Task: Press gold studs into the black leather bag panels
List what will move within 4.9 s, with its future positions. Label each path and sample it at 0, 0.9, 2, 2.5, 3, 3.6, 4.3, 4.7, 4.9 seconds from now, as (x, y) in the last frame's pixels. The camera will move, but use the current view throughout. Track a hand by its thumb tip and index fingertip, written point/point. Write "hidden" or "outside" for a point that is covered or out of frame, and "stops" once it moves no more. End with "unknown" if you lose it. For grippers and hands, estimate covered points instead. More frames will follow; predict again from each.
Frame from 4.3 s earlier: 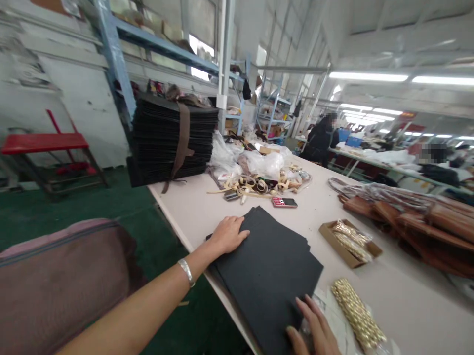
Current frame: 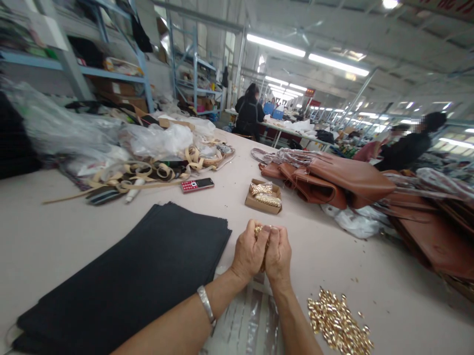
bundle of gold stud strips: (261, 244) (261, 255) (257, 248) (253, 244) (264, 235) (263, 238) (259, 234) (256, 239) (256, 237)
gold stud strip: hidden hidden (269, 239) (282, 234) stops
left hand: (266, 227)/(265, 233) (268, 227)/(264, 237) (256, 217)/(254, 231) (249, 217)/(251, 230) (256, 222)/(258, 233) (258, 222)/(261, 233) (250, 217)/(254, 228) stops
right hand: (274, 230)/(268, 235) (276, 230)/(269, 240) (274, 228)/(269, 234) (291, 225)/(294, 224) (265, 231)/(261, 231) (269, 233)/(263, 233) (261, 234)/(258, 231) (261, 235)/(257, 235) (260, 236)/(257, 236)

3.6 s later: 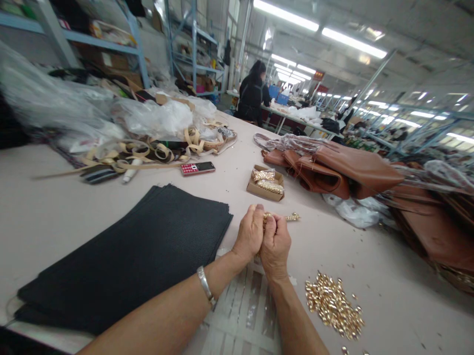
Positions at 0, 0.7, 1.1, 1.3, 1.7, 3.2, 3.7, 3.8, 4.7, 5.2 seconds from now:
bundle of gold stud strips: (265, 223) (261, 219) (258, 224) (258, 222) (257, 225) hidden (254, 231) (256, 231) (270, 224) (278, 219)
gold stud strip: hidden hidden hidden hidden hidden (267, 238) (311, 234) (316, 233) stops
left hand: (261, 207)/(263, 217) (253, 202)/(257, 213) (249, 201)/(255, 212) stops
right hand: (272, 218)/(266, 218) (264, 218)/(260, 216) (264, 220)/(259, 220) (263, 220)/(259, 221) (262, 221)/(259, 221) (276, 213)/(271, 221) (319, 216)/(320, 220) (313, 216)/(319, 214) (273, 219)/(273, 217) (275, 220)/(280, 215)

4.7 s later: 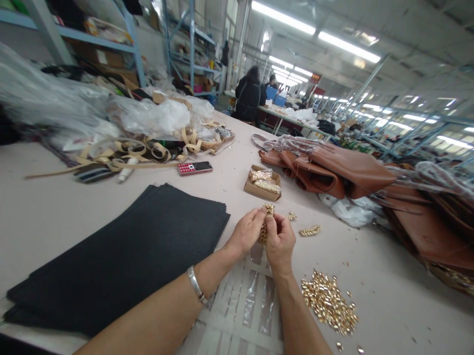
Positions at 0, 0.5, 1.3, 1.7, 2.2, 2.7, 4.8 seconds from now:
bundle of gold stud strips: (266, 223) (274, 218) (269, 220) (267, 216) (267, 215) (266, 213) hidden
left hand: (268, 210)/(269, 217) (277, 218)/(283, 215) (269, 210)/(273, 203) (265, 209)/(270, 214) (263, 208)/(272, 210) (263, 210)/(267, 220) (241, 195)/(250, 206)

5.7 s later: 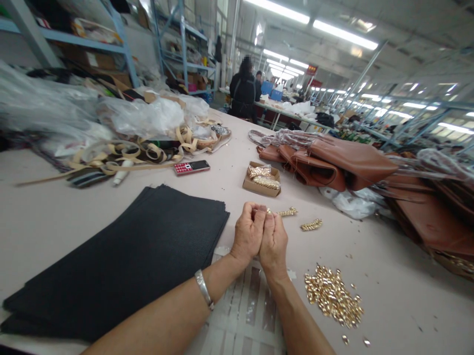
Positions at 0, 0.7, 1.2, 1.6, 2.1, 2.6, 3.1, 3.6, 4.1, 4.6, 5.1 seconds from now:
bundle of gold stud strips: (268, 212) (268, 214) (266, 220) (265, 225) (271, 221) (273, 218) (277, 218) (278, 217) (270, 219) (272, 211) (276, 212)
left hand: (263, 207)/(263, 212) (263, 208)/(263, 214) (260, 213)/(264, 214) (253, 212)/(258, 215) (269, 215)/(264, 210) (272, 216)/(269, 209) (273, 219)/(271, 207) (274, 217)/(270, 206) (262, 207)/(259, 201) (270, 209)/(260, 199) (283, 230)/(270, 200)

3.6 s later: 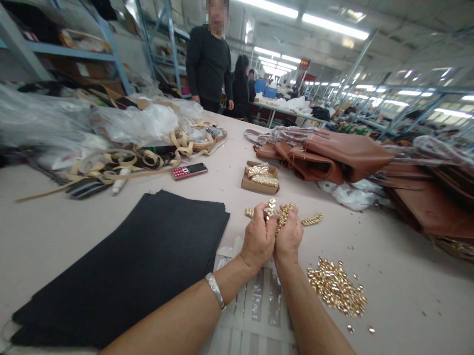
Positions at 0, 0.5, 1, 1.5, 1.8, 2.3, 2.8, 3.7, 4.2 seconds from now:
bundle of gold stud strips: (278, 214) (270, 216) (271, 208) (275, 209) (275, 209) (276, 211) (258, 212) (267, 213) (267, 219)
gold stud strip: hidden hidden hidden hidden hidden (288, 210) (280, 217) (315, 194) (315, 194)
left hand: (273, 215)/(269, 204) (261, 205)/(258, 200) (269, 207)/(259, 198) (283, 226)/(268, 198) (282, 226)/(266, 197) (281, 219)/(268, 200) (259, 206)/(259, 205) (269, 208)/(267, 205) (273, 213)/(269, 210)
right hand: (294, 208)/(280, 207) (283, 207)/(275, 204) (276, 208)/(279, 203) (285, 207)/(283, 198) (283, 207)/(284, 199) (292, 203)/(287, 213) (281, 203)/(279, 208) (276, 203)/(271, 202) (267, 222)/(265, 217)

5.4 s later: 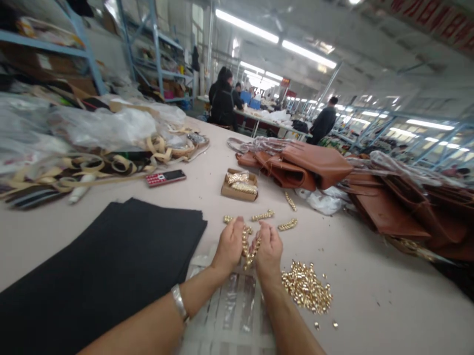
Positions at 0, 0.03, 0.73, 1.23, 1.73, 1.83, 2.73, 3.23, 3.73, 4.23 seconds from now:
bundle of gold stud strips: (249, 250) (249, 252) (264, 263) (264, 261) (267, 258) (265, 259) (246, 214) (237, 202) (216, 200) (216, 200)
gold stud strip: (262, 216) (262, 216) (262, 216) (262, 216) (262, 216) (262, 216) (258, 219) (256, 220) (254, 200) (234, 219)
left hand: (244, 220)/(245, 234) (243, 220)/(245, 235) (268, 262)/(265, 262) (274, 262)/(266, 275) (272, 251)/(265, 268) (271, 251)/(264, 267) (228, 214)/(238, 207) (222, 205)/(228, 199) (233, 204)/(235, 205) (232, 213)/(233, 218)
right hand: (263, 227)/(257, 227) (265, 226)/(259, 226) (281, 223)/(276, 226) (274, 225)/(270, 224) (282, 222)/(280, 221) (282, 222)/(281, 223) (261, 202)/(263, 204) (260, 225)/(256, 217) (253, 197)/(251, 203) (236, 215)/(230, 223)

